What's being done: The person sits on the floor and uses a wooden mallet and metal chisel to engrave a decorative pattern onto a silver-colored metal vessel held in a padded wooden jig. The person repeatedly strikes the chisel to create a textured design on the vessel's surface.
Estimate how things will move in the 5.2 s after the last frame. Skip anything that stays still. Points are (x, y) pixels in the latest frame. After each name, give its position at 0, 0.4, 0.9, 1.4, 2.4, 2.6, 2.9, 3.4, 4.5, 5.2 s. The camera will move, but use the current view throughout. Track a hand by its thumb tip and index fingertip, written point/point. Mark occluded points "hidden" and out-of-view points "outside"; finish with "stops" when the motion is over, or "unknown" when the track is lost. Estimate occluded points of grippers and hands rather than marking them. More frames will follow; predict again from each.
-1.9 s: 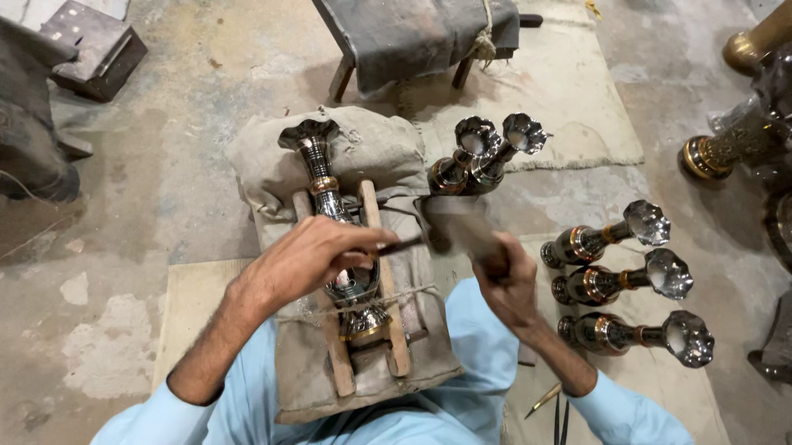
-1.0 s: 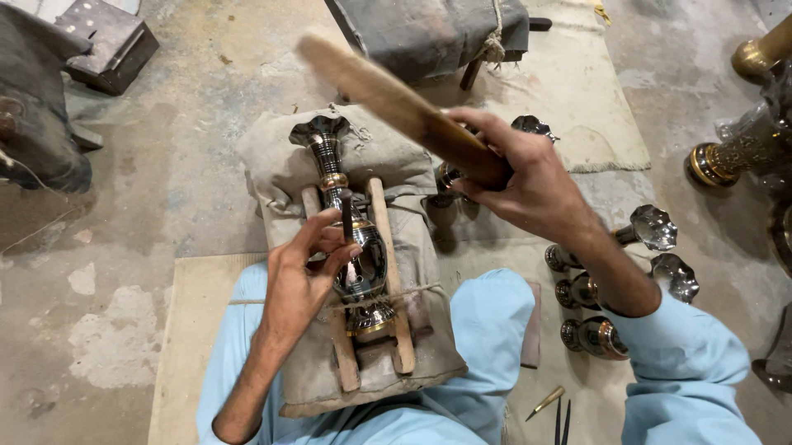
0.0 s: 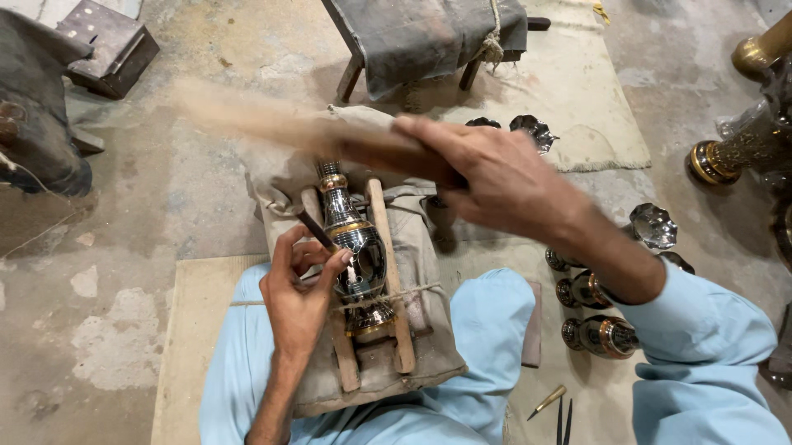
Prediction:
wooden mallet stick: (346, 141) (434, 178) (462, 139) (435, 147) (479, 210) (503, 217) (446, 215) (422, 147) (401, 193) (448, 215)
metal chisel: (319, 234) (349, 222) (367, 213) (365, 210) (390, 231) (397, 245) (379, 235) (356, 230) (319, 256) (348, 230)
left hand: (345, 255)/(313, 231) (360, 248)/(340, 207) (365, 245)/(358, 201) (366, 244)/(358, 202) (371, 258)/(386, 217) (371, 265)/(398, 227) (364, 262)/(374, 222) (357, 259)/(347, 220) (342, 265)/(307, 249) (361, 255)/(339, 216)
right hand: (444, 177)/(396, 123) (484, 193)/(460, 156) (500, 211)/(482, 151) (476, 199)/(460, 147) (481, 236)/(486, 208) (486, 253)/(495, 234) (489, 243)/(486, 204) (484, 194)/(452, 143) (426, 191)/(374, 157) (474, 223)/(439, 188)

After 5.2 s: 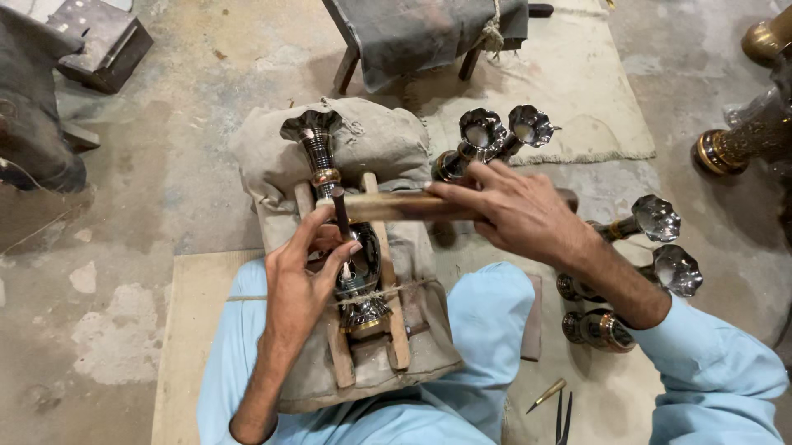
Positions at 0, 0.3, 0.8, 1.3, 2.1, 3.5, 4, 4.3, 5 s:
wooden mallet stick: (445, 205) (428, 174) (429, 169) (429, 177) (523, 246) (447, 185) (452, 200) (462, 215) (455, 184)
metal chisel: (343, 220) (346, 223) (348, 218) (354, 221) (398, 248) (349, 227) (349, 234) (348, 230) (366, 220)
left hand: (356, 246)/(334, 206) (352, 245)/(339, 204) (355, 245)/(339, 205) (353, 249)/(346, 208) (368, 266)/(398, 234) (351, 256)/(342, 216) (353, 255)/(338, 217) (357, 254)/(337, 218) (360, 251)/(361, 213)
right hand: (472, 213)/(437, 178) (474, 187)/(441, 138) (474, 183)/(439, 136) (479, 193)/(446, 150) (489, 259)/(500, 232) (483, 201)/(458, 158) (486, 219)/(458, 176) (489, 223)/(450, 185) (494, 217)/(483, 158)

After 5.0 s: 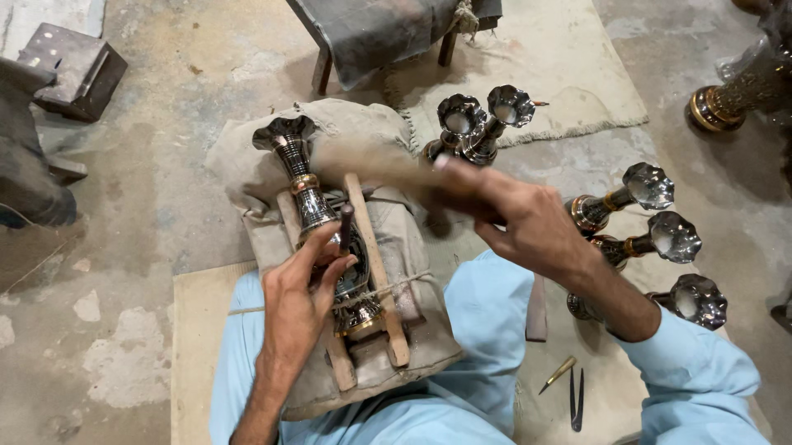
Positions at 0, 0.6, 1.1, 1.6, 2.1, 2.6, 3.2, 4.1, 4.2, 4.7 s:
wooden mallet stick: (427, 183) (464, 230) (453, 242) (456, 163) (406, 197) (420, 207) (441, 210) (437, 199) (454, 207) (454, 223)
metal chisel: (345, 230) (374, 243) (362, 249) (343, 243) (328, 261) (325, 261) (325, 254) (349, 238) (352, 238) (357, 245)
left hand: (343, 262)/(338, 224) (357, 271)/(368, 233) (349, 275)/(355, 236) (339, 271)/(334, 232) (340, 275)/(315, 249) (339, 277)/(312, 250) (342, 270)/(314, 242) (348, 269)/(339, 231) (353, 267)/(344, 228) (353, 271)/(346, 234)
right hand: (472, 212)/(449, 155) (486, 258)/(489, 222) (475, 277)/(469, 231) (482, 215)/(460, 170) (469, 207)/(433, 170) (472, 206)/(435, 175) (471, 208)/(423, 182) (481, 220)/(458, 172) (488, 216)/(460, 176) (491, 232)/(454, 194)

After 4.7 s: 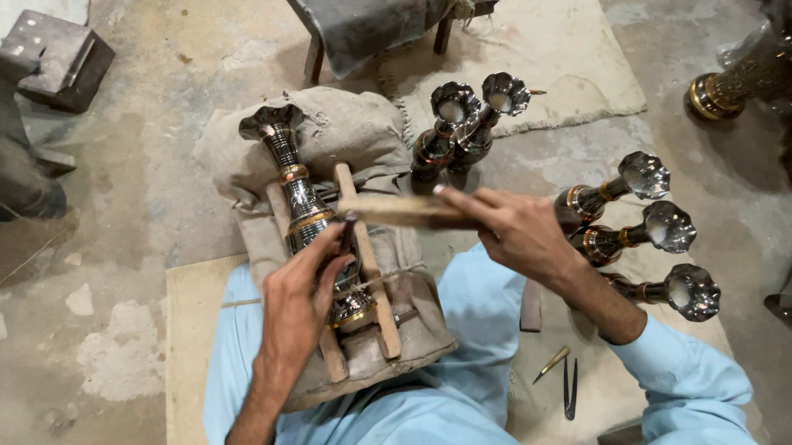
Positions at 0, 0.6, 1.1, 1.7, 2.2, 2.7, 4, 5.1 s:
wooden mallet stick: (445, 214) (440, 199) (440, 193) (465, 215) (504, 258) (413, 233) (276, 198) (330, 200)
metal chisel: (346, 236) (330, 244) (336, 246) (363, 240) (287, 249) (279, 281) (280, 270) (300, 257)
left hand: (343, 263)/(335, 224) (339, 264)/(317, 234) (346, 265)/(326, 240) (356, 266)/(350, 230) (308, 277)/(281, 242) (306, 282)/(286, 247) (307, 273)/(270, 261) (314, 271)/(285, 245)
right hand: (483, 223)/(445, 184) (467, 195)/(429, 172) (483, 200)/(459, 164) (495, 223)/(472, 185) (443, 293)/(456, 270) (455, 265)/(426, 214) (270, 212)/(192, 201) (376, 196)/(290, 172)

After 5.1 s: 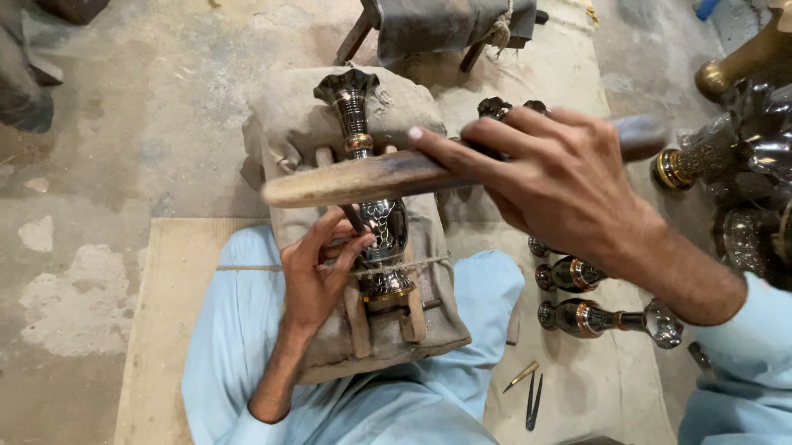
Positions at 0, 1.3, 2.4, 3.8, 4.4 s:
wooden mallet stick: (445, 166) (470, 240) (527, 237) (488, 214) (487, 223)
metal chisel: (355, 221) (408, 242) (391, 235) (401, 228) (409, 222)
left hand: (363, 239)/(345, 206) (377, 258)/(411, 229) (372, 250)/(385, 223) (383, 245)/(401, 213) (389, 240)/(411, 206)
right hand: (481, 173)/(429, 129) (516, 284)/(503, 230) (533, 244)/(544, 196) (528, 226)/(524, 187) (517, 264)/(516, 214)

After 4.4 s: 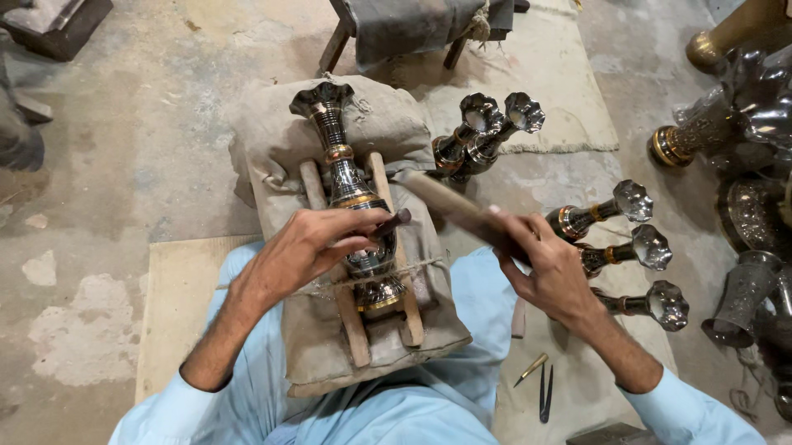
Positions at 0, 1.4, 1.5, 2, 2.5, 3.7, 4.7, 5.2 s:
wooden mallet stick: (470, 219) (477, 158) (466, 186) (461, 176) (381, 123) (429, 154) (476, 165) (507, 199)
metal chisel: (387, 226) (364, 221) (360, 222) (313, 211) (311, 213) (345, 204) (380, 210) (392, 218)
left hand: (368, 246)/(387, 210) (350, 247)/(355, 207) (347, 245)/(352, 206) (341, 230)/(308, 202) (340, 229)/(307, 208) (355, 227)/(334, 188) (368, 238)/(377, 194) (373, 238)/(392, 202)
right hand: (505, 257)/(498, 207) (510, 197)/(495, 126) (513, 201)/(475, 156) (504, 197)/(454, 151) (437, 124)/(374, 80) (476, 170)/(439, 106) (505, 212)/(508, 156) (521, 243)/(534, 188)

